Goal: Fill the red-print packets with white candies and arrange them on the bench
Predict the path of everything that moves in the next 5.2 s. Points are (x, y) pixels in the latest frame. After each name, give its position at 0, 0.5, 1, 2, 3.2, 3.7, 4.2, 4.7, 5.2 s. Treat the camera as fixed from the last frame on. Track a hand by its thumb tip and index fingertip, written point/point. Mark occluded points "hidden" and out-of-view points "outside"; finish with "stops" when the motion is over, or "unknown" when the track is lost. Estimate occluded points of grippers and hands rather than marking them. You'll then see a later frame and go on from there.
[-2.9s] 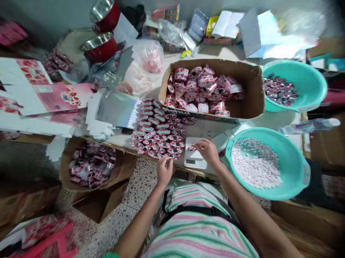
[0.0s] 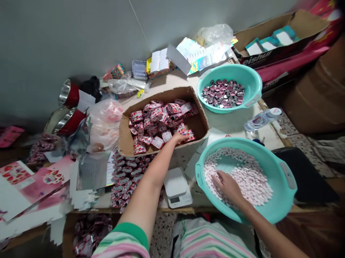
red-print candy packet: hidden hidden hidden (217, 192) (221, 192) (227, 198) (231, 202) (227, 197) (227, 196)
handful of white candies: hidden hidden (228, 187) (256, 197) (236, 190) (242, 191) (259, 196) (243, 191) (240, 192)
right hand: (213, 177)/(214, 173) (211, 182)/(213, 179) (227, 174)/(226, 181) (261, 185)/(261, 189) (243, 179)/(240, 183) (253, 177)/(248, 184) (280, 180)/(272, 194) (252, 174)/(251, 185) (250, 175)/(246, 183)

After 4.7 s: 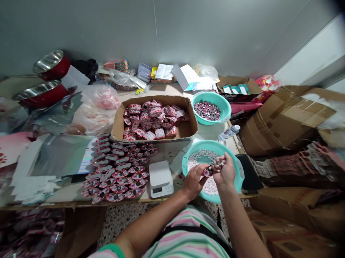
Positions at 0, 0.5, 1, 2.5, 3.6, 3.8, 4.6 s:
red-print candy packet: (209, 171) (209, 170) (207, 170) (193, 167) (203, 175) stops
left hand: (209, 177)/(210, 166) (209, 176)/(209, 165) (209, 175)/(210, 166) (194, 173)/(192, 162) (202, 181)/(203, 170) stops
right hand: (226, 151)/(224, 160) (225, 152)/(221, 159) (222, 154)/(219, 160) (206, 174)/(209, 176) (224, 155)/(220, 162) (220, 156)/(216, 163) (221, 156)/(219, 167)

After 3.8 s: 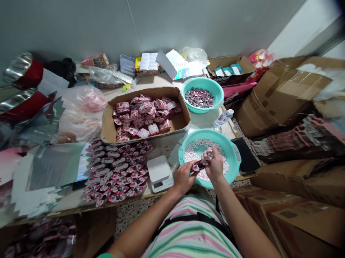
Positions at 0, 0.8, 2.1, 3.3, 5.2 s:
red-print candy packet: (198, 166) (198, 165) (194, 158) (157, 170) (157, 170)
handful of white candies: (208, 156) (208, 158) (232, 164) hidden hidden
left hand: (199, 172)/(199, 162) (200, 172)/(199, 161) (195, 164)/(191, 155) (150, 188)/(144, 178) (142, 196)/(141, 189)
right hand: (213, 145)/(209, 153) (213, 146)/(211, 157) (239, 153)/(237, 163) (204, 173)/(203, 170) (200, 174)/(201, 177)

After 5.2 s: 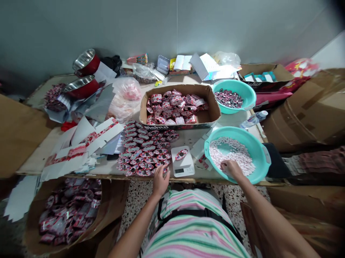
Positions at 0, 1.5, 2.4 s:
left hand: (168, 171)/(168, 166) (164, 181)/(162, 175) (169, 168)/(169, 163)
right hand: (223, 166)/(223, 170) (185, 153)/(182, 152) (220, 163)/(220, 165)

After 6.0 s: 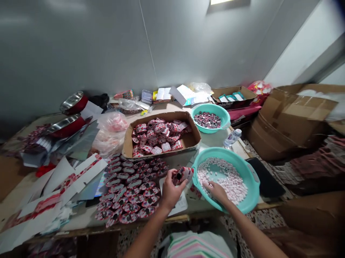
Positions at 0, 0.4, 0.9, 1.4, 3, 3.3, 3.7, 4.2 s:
red-print candy packet: (183, 175) (198, 191) (226, 192) (229, 189) (232, 186) stops
handful of white candies: hidden (218, 188) (235, 175) (236, 178) (242, 176) (241, 176) (240, 172) (240, 173)
left hand: (185, 180)/(179, 173) (203, 196)/(196, 187) (228, 200)/(223, 188) (236, 195)/(228, 184) (241, 191)/(231, 179) stops
right hand: (204, 184)/(206, 186) (214, 176)/(214, 181) (232, 165)/(234, 169) (233, 165)/(233, 169) (236, 161)/(236, 168) stops

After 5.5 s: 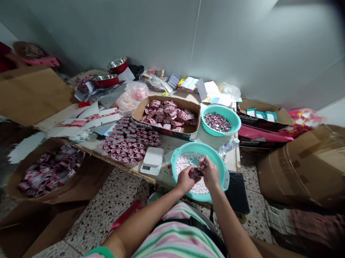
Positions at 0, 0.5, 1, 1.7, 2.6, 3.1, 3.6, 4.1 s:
red-print candy packet: (196, 173) (198, 172) (199, 170) (195, 171) (195, 172) (180, 171) (179, 170) (191, 176)
left hand: (200, 180)/(199, 169) (203, 178)/(200, 169) (205, 177)/(201, 167) (198, 176)/(194, 167) (197, 177)/(193, 167) (182, 177)/(179, 168) (182, 175)/(178, 167) (190, 182)/(192, 173)
right hand: (207, 156)/(202, 162) (210, 156)/(201, 164) (212, 159)/(202, 164) (215, 163)/(212, 158) (217, 168)/(214, 158) (191, 178)/(194, 179) (191, 170)/(193, 178) (208, 162)/(206, 159)

